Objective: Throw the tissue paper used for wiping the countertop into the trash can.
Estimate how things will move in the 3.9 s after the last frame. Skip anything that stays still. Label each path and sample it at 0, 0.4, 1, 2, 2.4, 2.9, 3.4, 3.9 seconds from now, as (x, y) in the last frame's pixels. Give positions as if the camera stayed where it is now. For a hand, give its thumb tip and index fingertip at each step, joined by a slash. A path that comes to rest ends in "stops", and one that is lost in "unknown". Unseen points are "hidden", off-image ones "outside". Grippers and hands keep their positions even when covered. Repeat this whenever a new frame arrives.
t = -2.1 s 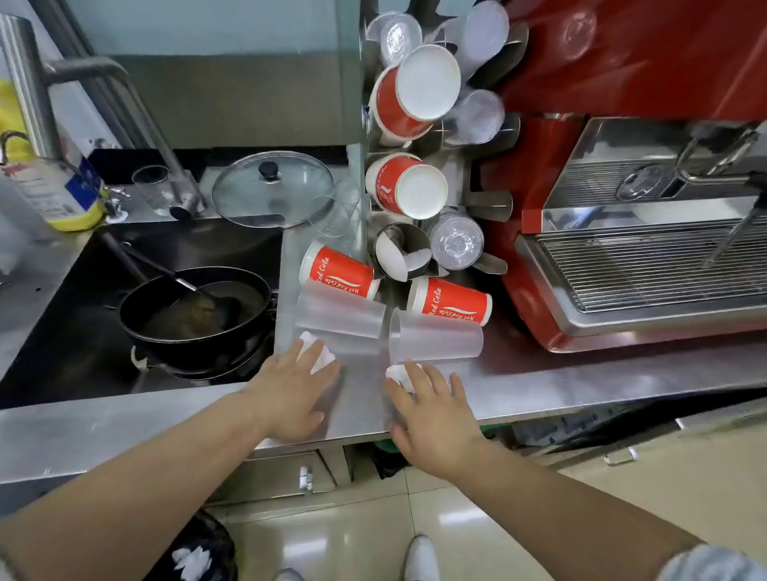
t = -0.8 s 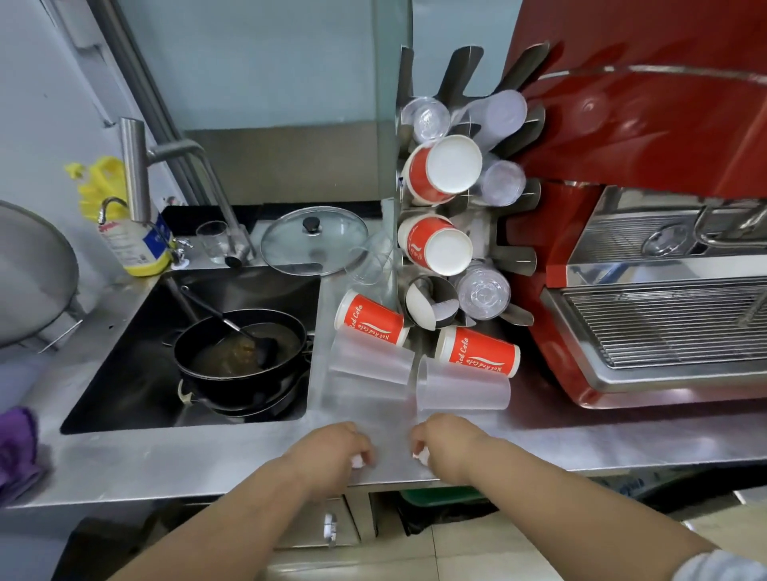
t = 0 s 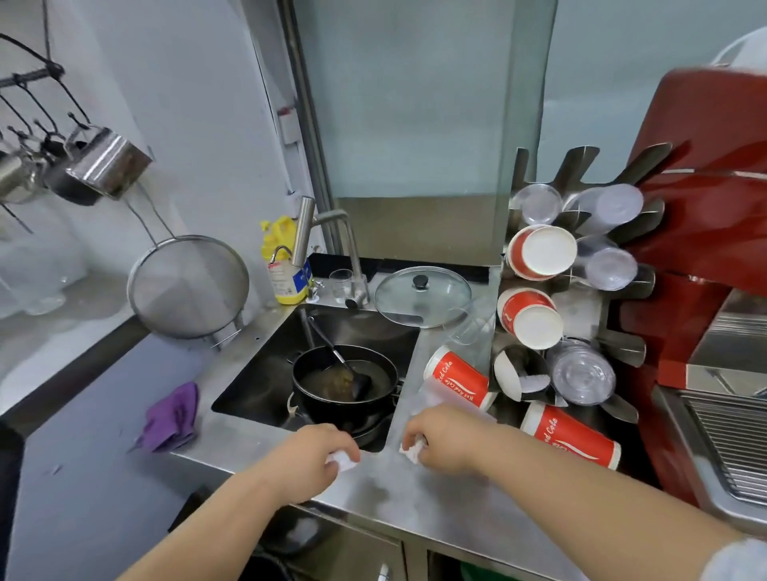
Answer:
crumpled white tissue: (343, 460) (176, 532) outside outside outside outside outside hidden
crumpled white tissue: (412, 450) (262, 491) outside outside outside outside outside hidden
left hand: (332, 457)/(361, 457) (220, 520)/(248, 504) outside outside outside outside outside outside
right hand: (413, 443)/(401, 440) (305, 485)/(294, 476) (190, 580)/(186, 574) outside outside outside outside outside

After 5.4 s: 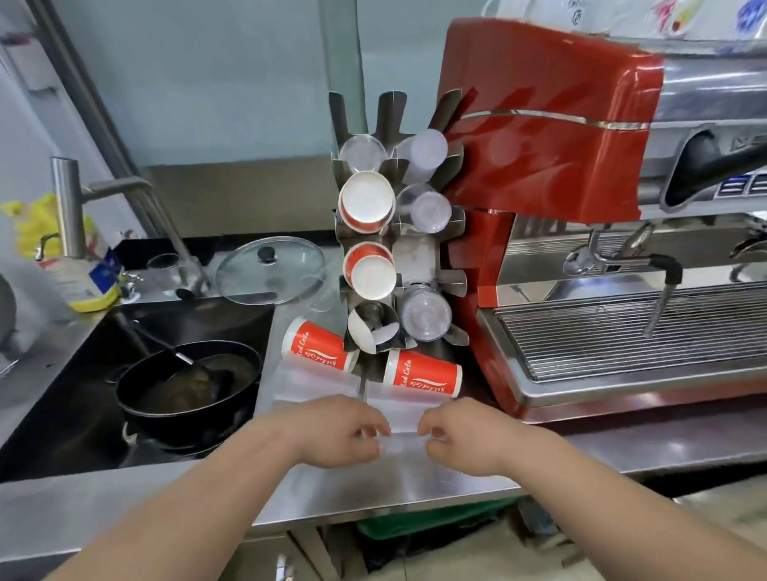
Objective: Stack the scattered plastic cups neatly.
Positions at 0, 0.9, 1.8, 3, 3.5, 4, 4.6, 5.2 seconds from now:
tall frosted plastic cup: (405, 410) (400, 409) (370, 441) (281, 445) stops
tall frosted plastic cup: (316, 383) (316, 383) (316, 383) (316, 383) (323, 387) (323, 408) (296, 390) (299, 397)
left hand: (383, 443)/(392, 429) (379, 419)/(395, 385) (359, 485)/(372, 419) (257, 427)/(276, 414) (294, 392)/(319, 362) (287, 418)/(320, 374) (270, 415)/(300, 353) (276, 404)/(299, 360)
right hand: (429, 439)/(418, 432) (423, 428)/(418, 387) (377, 458)/(370, 395) (325, 450)/(322, 407) (343, 414)/(342, 376) (326, 424)/(337, 382) (282, 386)/(286, 341) (277, 393)/(277, 352)

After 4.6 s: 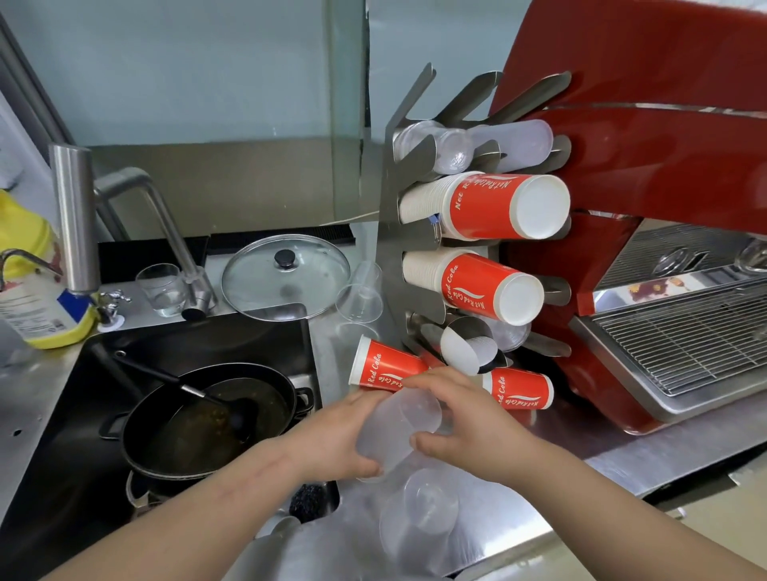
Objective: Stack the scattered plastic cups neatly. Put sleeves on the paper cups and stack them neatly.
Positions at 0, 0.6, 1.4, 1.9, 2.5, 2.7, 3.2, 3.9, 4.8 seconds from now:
red paper cola cup: (388, 367) (388, 367) (379, 366) (380, 370) (360, 379) (352, 370) (355, 366) (358, 376) hidden
left hand: (385, 468)/(399, 386) (386, 453)/(397, 393) (355, 361)/(376, 328) (366, 384)/(379, 338) (341, 395)/(348, 359) (335, 389)/(341, 344) (359, 387)/(362, 343) (350, 391)/(352, 363) (459, 393)/(464, 371)
right hand: (412, 436)/(401, 378) (401, 443)/(384, 391) (388, 364)/(382, 331) (388, 368)/(387, 350) (376, 391)/(376, 362) (361, 380)/(360, 339) (357, 349)/(340, 309) (354, 370)/(351, 339) (505, 394)/(482, 374)

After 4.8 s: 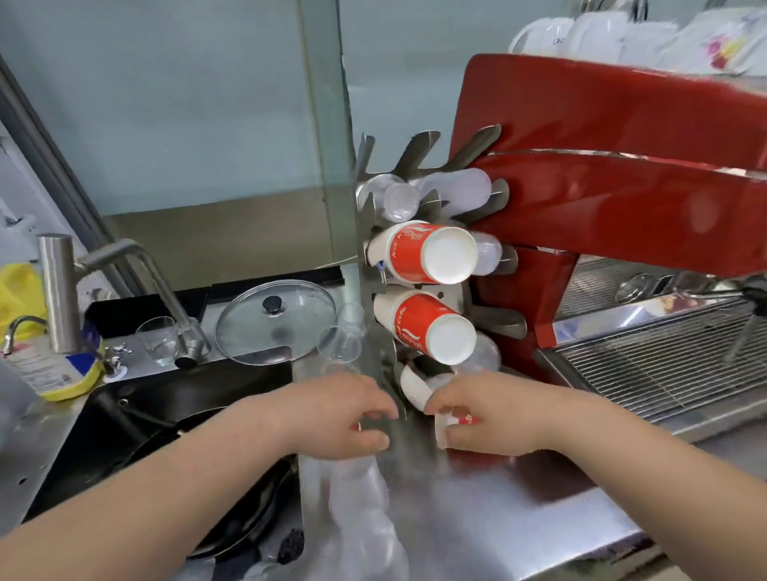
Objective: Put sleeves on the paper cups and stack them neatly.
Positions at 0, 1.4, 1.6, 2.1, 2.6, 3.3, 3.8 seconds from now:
red paper cola cup: (463, 428) (491, 447) (499, 458) (517, 460) (513, 476) (528, 486) (537, 483)
left hand: (390, 435)/(403, 411) (486, 483)/(495, 426) (486, 504)/(501, 444) (508, 486)/(503, 427) (524, 506)/(496, 442) (503, 491)/(489, 476) (491, 481)/(487, 469)
right hand: (439, 434)/(423, 413) (509, 479)/(506, 440) (520, 497)/(513, 453) (530, 474)/(523, 422) (522, 482)/(502, 422) (544, 493)/(514, 448) (550, 471)/(511, 433)

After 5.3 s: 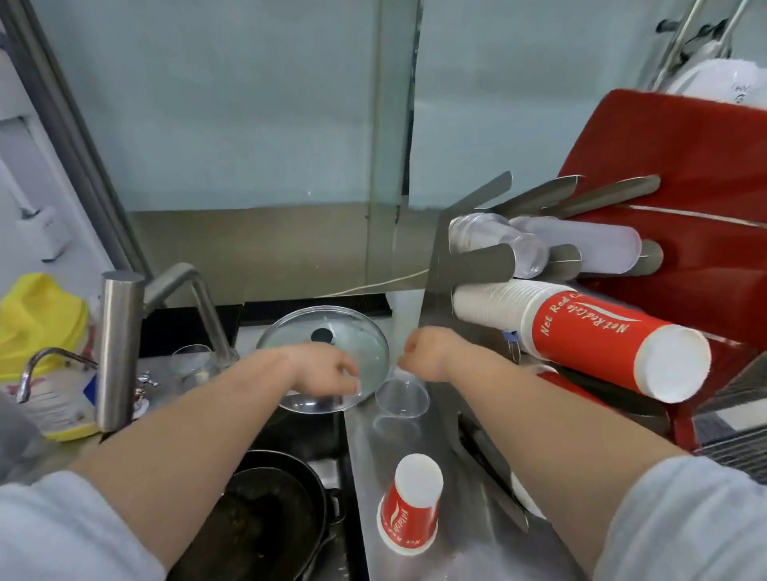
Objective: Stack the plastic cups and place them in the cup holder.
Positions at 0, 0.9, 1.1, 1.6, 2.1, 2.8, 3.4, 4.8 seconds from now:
red paper cola cup: (411, 503) (411, 503) (411, 503) (411, 503) (411, 503) (411, 503) (411, 503) (424, 470)
clear plastic cup: (403, 391) (397, 380) (400, 376) (401, 393) (398, 416) stops
left hand: (356, 386)/(355, 374) (386, 373)/(374, 394) (391, 376)/(388, 389) (391, 420)/(384, 385) (387, 437)/(386, 391) (382, 430)/(379, 396) (362, 432)/(359, 410) (424, 490)/(429, 420)
right hand: (402, 360)/(411, 357) (407, 371)/(419, 383) (405, 376)/(415, 385) (391, 422)/(414, 397) (412, 435)/(419, 416) (417, 422)/(422, 417) (415, 425)/(430, 419) (444, 490)/(438, 417)

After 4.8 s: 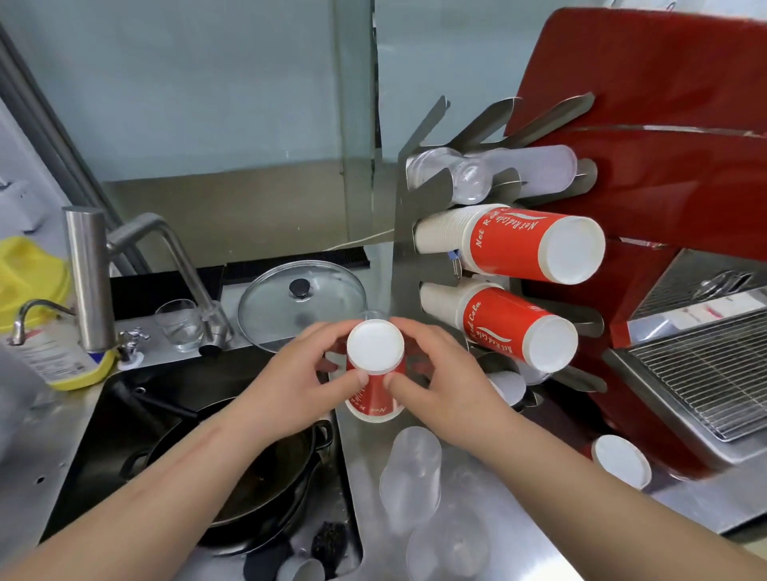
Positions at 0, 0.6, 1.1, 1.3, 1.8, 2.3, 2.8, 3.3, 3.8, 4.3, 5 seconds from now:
tall frosted plastic cup: (448, 545) (448, 545) (448, 545) (448, 545) (448, 545) (448, 545) (448, 545) (455, 556) (445, 539) (463, 476) (423, 435)
red paper cola cup: (375, 370) (572, 408) (700, 458) (665, 464) (626, 489) stops
left hand: (367, 376)/(374, 324) (594, 431)/(573, 337) (728, 481)/(717, 402) (671, 477)/(681, 417) (636, 500)/(620, 442) (634, 492)/(619, 441) (585, 537)/(584, 484) (471, 563)/(463, 470) (468, 570)/(473, 492) (499, 509)/(479, 398) (446, 457)/(431, 377)
right hand: (388, 379)/(381, 321) (613, 430)/(607, 331) (736, 482)/(738, 410) (700, 485)/(688, 421) (655, 504)/(638, 449) (664, 495)/(644, 445) (590, 497)/(564, 469) (477, 569)/(447, 483) (462, 574)/(437, 505) (487, 514)/(466, 442) (441, 461)/(428, 411)

